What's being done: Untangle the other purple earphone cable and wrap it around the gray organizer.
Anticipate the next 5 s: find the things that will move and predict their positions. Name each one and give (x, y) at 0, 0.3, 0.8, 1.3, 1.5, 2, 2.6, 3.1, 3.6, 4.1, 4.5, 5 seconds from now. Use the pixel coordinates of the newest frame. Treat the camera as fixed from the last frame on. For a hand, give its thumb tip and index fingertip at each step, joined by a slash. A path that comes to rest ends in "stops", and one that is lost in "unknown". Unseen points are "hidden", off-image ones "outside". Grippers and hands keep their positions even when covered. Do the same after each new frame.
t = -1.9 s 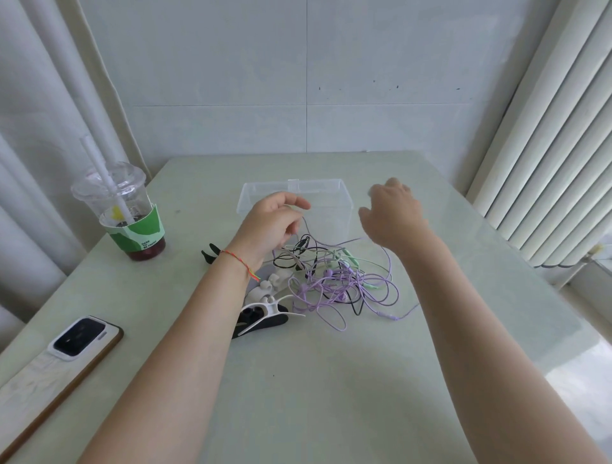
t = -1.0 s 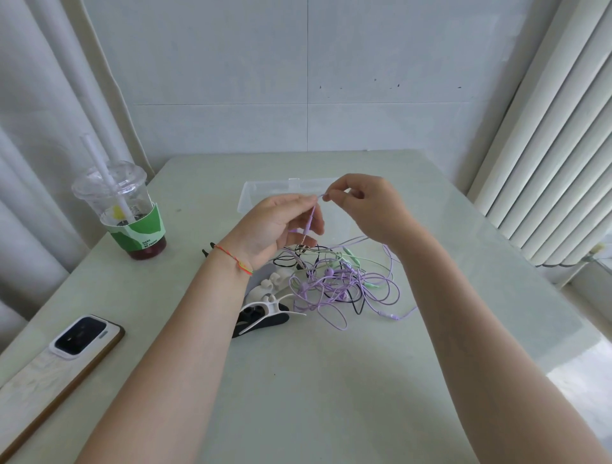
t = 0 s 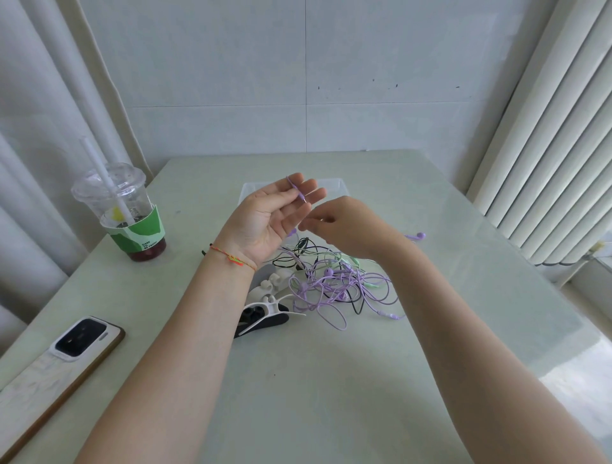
purple earphones: (302, 199) (299, 208) (317, 206) (317, 205) (311, 197) (297, 205) (316, 216) (303, 198) (309, 216) (312, 199) (297, 201) (314, 223)
left hand: (298, 192)/(306, 180) (299, 205)/(306, 198) (316, 207)/(325, 216) (316, 216)/(332, 222) (312, 205)/(326, 201) (296, 194)/(308, 187) (318, 211)/(336, 219) (298, 182)/(312, 175) (309, 207)/(323, 214) (309, 184)/(328, 180) (296, 185)/(309, 183) (319, 215)/(334, 228)
right hand: (308, 220)/(303, 233) (309, 221)/(309, 231) (325, 189)/(328, 193) (324, 185)/(331, 191) (328, 189)/(327, 198) (306, 226)/(309, 238) (330, 185)/(334, 190) (309, 217)/(315, 236) (324, 197)/(324, 208) (318, 203)/(320, 221) (320, 228)/(315, 243) (332, 188)/(330, 202)

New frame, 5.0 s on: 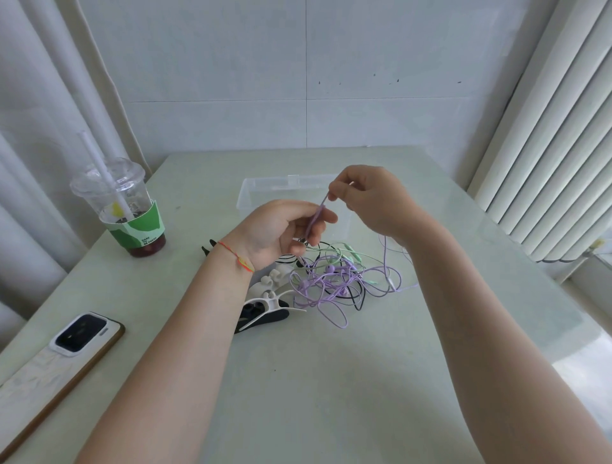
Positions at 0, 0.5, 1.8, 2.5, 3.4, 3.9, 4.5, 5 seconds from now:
purple earphones: (315, 218) (315, 197) (299, 194) (318, 205) (300, 189) (311, 213) (312, 201) (300, 190)
left hand: (320, 210)/(335, 223) (318, 198)/(339, 201) (297, 182)/(309, 174) (321, 199)/(337, 209) (298, 179)/(314, 174) (315, 190)/(326, 212) (309, 182)/(317, 192) (294, 175)/(314, 173)
right hand: (332, 183)/(331, 197) (334, 182)/(335, 194) (311, 222)/(309, 233) (326, 182)/(329, 187) (316, 217)/(317, 228) (327, 185)/(326, 196) (329, 179)/(322, 191) (315, 212)/(315, 226)

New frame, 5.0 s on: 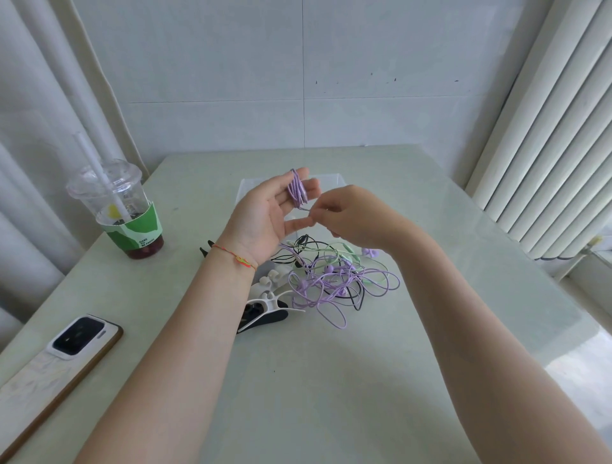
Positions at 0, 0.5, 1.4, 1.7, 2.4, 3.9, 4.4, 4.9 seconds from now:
purple earphones: (297, 190) (315, 214) (304, 195) (305, 216) (303, 211) (326, 216) (314, 221) (267, 262)
gray cable organizer: (263, 270) (263, 270) (263, 270) (263, 270) (263, 270) (263, 270) (263, 270) (203, 300)
left hand: (292, 175)/(311, 173) (319, 199)/(338, 207) (306, 184)/(319, 185) (307, 204)/(316, 216) (302, 206)/(305, 220) (319, 215)/(324, 208) (306, 210)/(313, 213) (260, 283)/(263, 273)
right hand: (313, 212)/(313, 226) (330, 184)/(329, 188) (312, 218)/(311, 229) (317, 211)/(313, 207) (299, 219)/(294, 211) (323, 203)/(323, 201) (315, 207)/(312, 207) (269, 251)/(265, 252)

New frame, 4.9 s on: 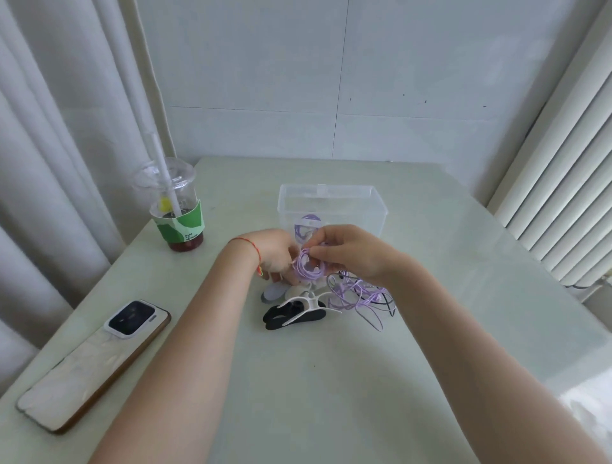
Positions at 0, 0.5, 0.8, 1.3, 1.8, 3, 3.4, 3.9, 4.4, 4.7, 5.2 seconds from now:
purple earphones: (310, 263) (346, 209) (348, 206) (354, 201) (368, 199) (358, 203) (360, 198) (361, 199) (362, 201) (359, 202) (356, 201)
gray cable organizer: (275, 289) (326, 201) (344, 198) (355, 205) (367, 208) (376, 211) (378, 208) (380, 201) (382, 196) (382, 199) (378, 195)
left hand: (298, 283)/(300, 274) (323, 198)/(324, 195) (328, 196)/(327, 199) (328, 207)/(332, 192) (353, 224)/(350, 214) (355, 216)/(360, 204) (354, 211)/(360, 208) (352, 215)/(357, 205) (352, 211)/(358, 204) (353, 213)/(356, 208) (350, 211)/(362, 205)
right hand: (312, 253)/(309, 253) (350, 204)/(342, 202) (352, 201)/(341, 199) (353, 203)/(337, 198) (369, 198)/(359, 193) (367, 194)/(362, 189) (366, 191)/(360, 182) (367, 190)/(359, 183) (367, 193)/(365, 190) (364, 192)/(358, 186) (364, 192)/(354, 189)

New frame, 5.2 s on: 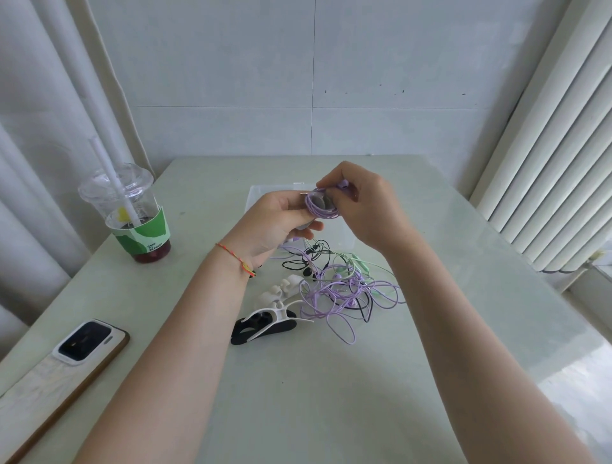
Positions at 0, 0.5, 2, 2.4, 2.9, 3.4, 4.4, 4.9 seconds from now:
purple earphones: (323, 203) (328, 198) (328, 199) (333, 203) (333, 195) (322, 206) (314, 198) (334, 224)
gray cable organizer: (316, 207) (317, 209) (324, 196) (324, 204) (324, 189) (324, 197) (309, 201) (326, 218)
left hand: (317, 214)/(330, 207) (316, 200)/(331, 193) (314, 201)/(316, 172) (311, 186)/(331, 204) (319, 199)/(331, 208) (311, 209)/(316, 213) (287, 220)/(285, 220) (286, 214)/(293, 204)
right hand: (331, 192)/(320, 190) (337, 186)/(325, 181) (340, 189)/(331, 182) (352, 195)/(332, 186) (343, 182)/(336, 180) (336, 193)/(339, 191) (339, 204)/(333, 202) (349, 191)/(342, 195)

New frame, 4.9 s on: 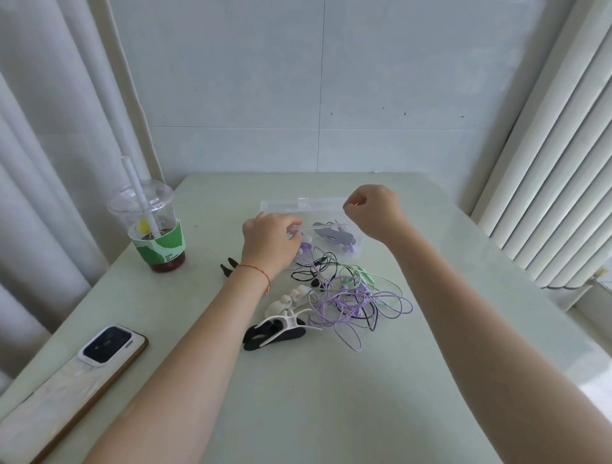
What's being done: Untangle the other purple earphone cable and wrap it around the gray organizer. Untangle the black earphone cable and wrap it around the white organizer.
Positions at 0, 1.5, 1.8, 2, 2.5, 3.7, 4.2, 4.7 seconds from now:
black earphones: (319, 268) (316, 252) (314, 250) (316, 245) (339, 246) (342, 254) (311, 220) (333, 253)
left hand: (295, 227)/(301, 218) (318, 227)/(318, 226) (309, 240)/(329, 223) (312, 239)/(325, 224) (303, 261)/(317, 253) (321, 244)/(317, 258) (270, 211)/(278, 217) (328, 228)/(329, 249)
right hand: (354, 206)/(348, 211) (338, 225)/(328, 210) (321, 239)/(326, 240) (332, 226)/(330, 233) (358, 196)/(351, 201) (356, 219)/(339, 206) (348, 242)/(336, 248) (330, 241)/(336, 251)

